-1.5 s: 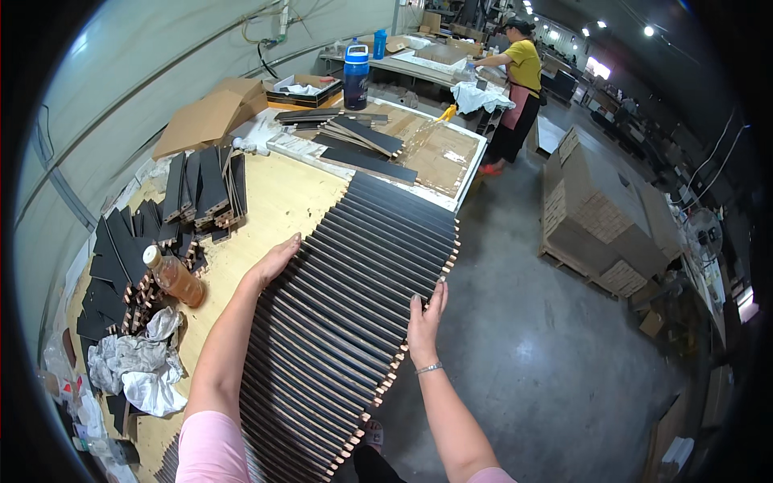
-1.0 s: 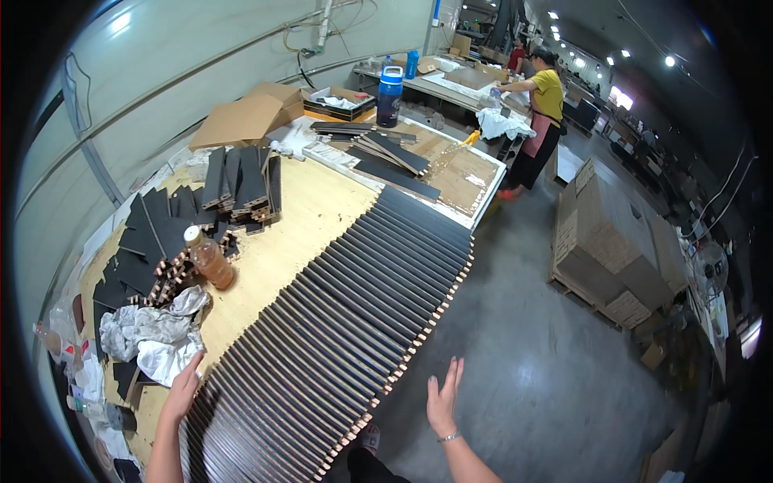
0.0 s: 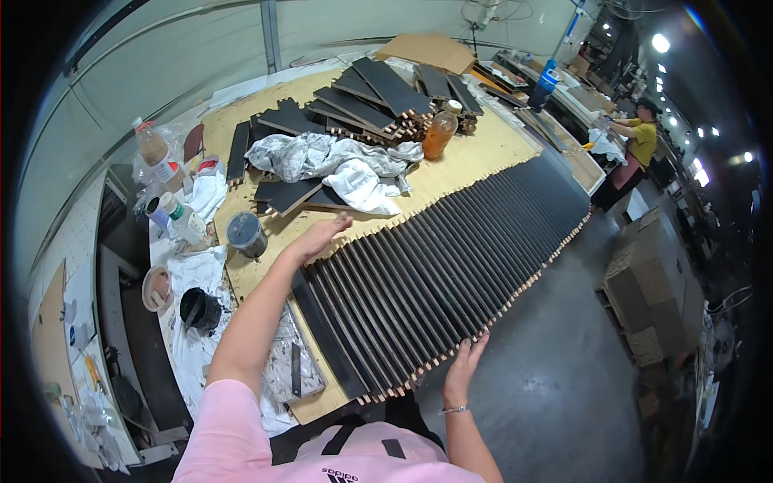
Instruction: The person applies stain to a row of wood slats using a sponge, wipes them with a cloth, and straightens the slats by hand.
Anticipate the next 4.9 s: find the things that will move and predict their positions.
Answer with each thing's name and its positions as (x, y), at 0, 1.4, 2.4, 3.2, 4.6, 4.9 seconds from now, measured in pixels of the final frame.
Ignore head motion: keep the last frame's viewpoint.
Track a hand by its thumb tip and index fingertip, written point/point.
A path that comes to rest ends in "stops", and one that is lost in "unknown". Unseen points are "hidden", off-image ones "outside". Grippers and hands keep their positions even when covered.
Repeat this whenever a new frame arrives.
yellow sponge with black-stained face: hidden hidden (232, 343) hidden (231, 341) (243, 354)
left hand: (347, 216)/(351, 221) (314, 236)/(327, 243) (290, 331)/(269, 300) (283, 330)/(263, 289) (241, 351)/(217, 337) (254, 375)/(231, 352)
right hand: (465, 340)/(485, 333) (363, 402)/(425, 373) (356, 392)/(359, 353) (147, 456)/(115, 416) (331, 428)/(312, 411) (250, 361)/(245, 348)

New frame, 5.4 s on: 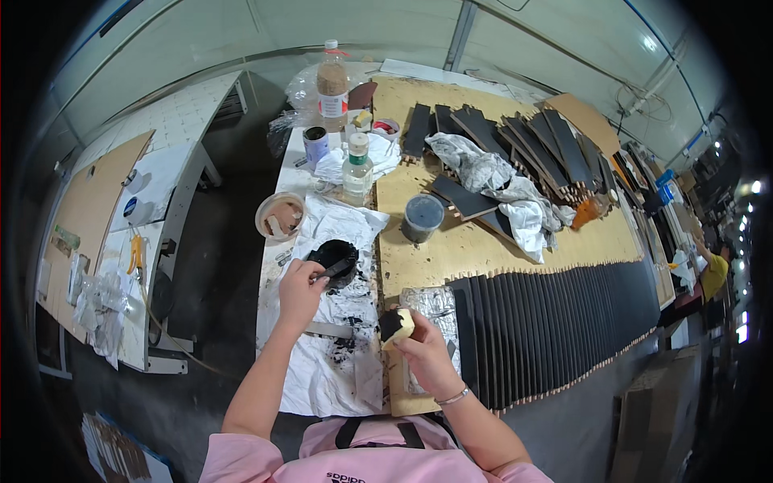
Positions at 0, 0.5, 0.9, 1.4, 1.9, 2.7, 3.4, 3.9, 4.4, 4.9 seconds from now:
yellow sponge with black-stained face: (395, 326) (393, 308) (385, 298) (373, 279) (355, 280) (373, 277) (359, 274) (362, 273) (361, 276) (373, 286)
left hand: (324, 279)/(322, 273) (317, 259)/(313, 254) (328, 265)/(322, 263) (308, 264)/(306, 267) (306, 274)/(305, 275) (318, 256)/(313, 255) (320, 275)/(318, 277) (319, 276)/(317, 278) (321, 276)/(317, 278) (312, 265)/(310, 267)
right hand: (395, 338)/(392, 310) (402, 313)/(390, 303) (401, 305)/(391, 299) (390, 280)/(383, 284) (374, 276)/(365, 290) (390, 278)/(381, 286) (375, 271)/(364, 282) (381, 273)/(367, 281) (381, 274)/(368, 284) (394, 282)/(389, 302)

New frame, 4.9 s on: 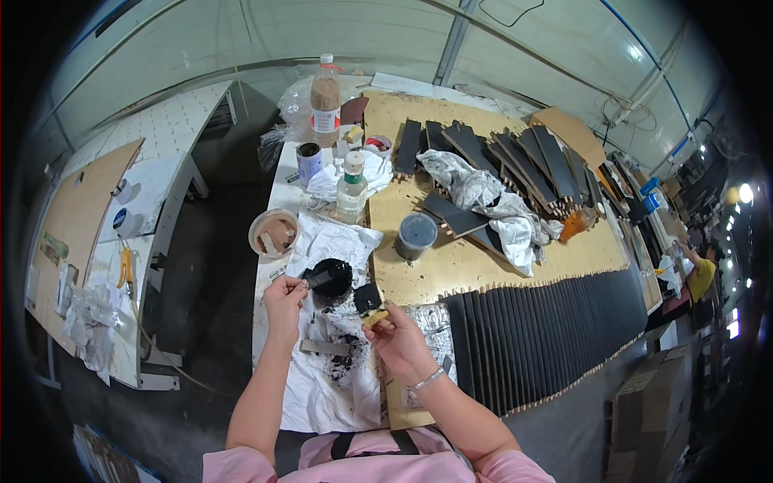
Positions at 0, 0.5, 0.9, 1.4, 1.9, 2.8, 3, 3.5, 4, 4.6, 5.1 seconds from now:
yellow sponge with black-stained face: (370, 304) (458, 350) (539, 393) (591, 357) (599, 341) (518, 353) (483, 396) (469, 349) (459, 292) (477, 321) (471, 294)
stained grey-white cloth: (492, 196) (492, 196) (492, 196) (502, 211) (517, 287) outside (472, 467) (475, 461) (473, 469) (469, 464) outside
left hand: (306, 283)/(305, 285) (305, 276)/(294, 264) (485, 257)/(487, 232) (521, 202)/(515, 201) (554, 226)/(547, 233) outside/(427, 471) (458, 474)/(455, 467) (467, 461)/(469, 464) (465, 470)/(467, 477) (461, 464)/(463, 466) outside/(410, 482)
right hand: (389, 300)/(386, 320) (476, 349)/(461, 347) (552, 394)/(542, 386) (599, 359)/(593, 353) (607, 340)/(600, 337) (522, 361)/(521, 343) (491, 400)/(484, 387) (472, 362)/(469, 347) (458, 301)/(456, 289) (484, 328)/(485, 318) (472, 305)/(479, 291)

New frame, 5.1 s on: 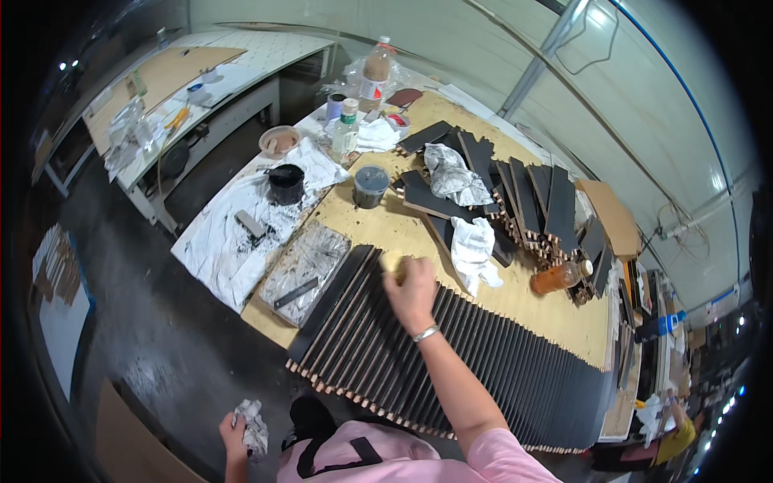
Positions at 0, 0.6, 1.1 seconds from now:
yellow sponge with black-stained face: (393, 263) (453, 300) (460, 303)
stained grey-white cloth: (251, 426) (212, 373) (218, 376)
left hand: (242, 417)/(245, 417) (215, 358)/(214, 360) (224, 362)/(222, 361)
right hand: (388, 274)/(402, 266) (442, 302)/(453, 306) (451, 308)/(466, 311)

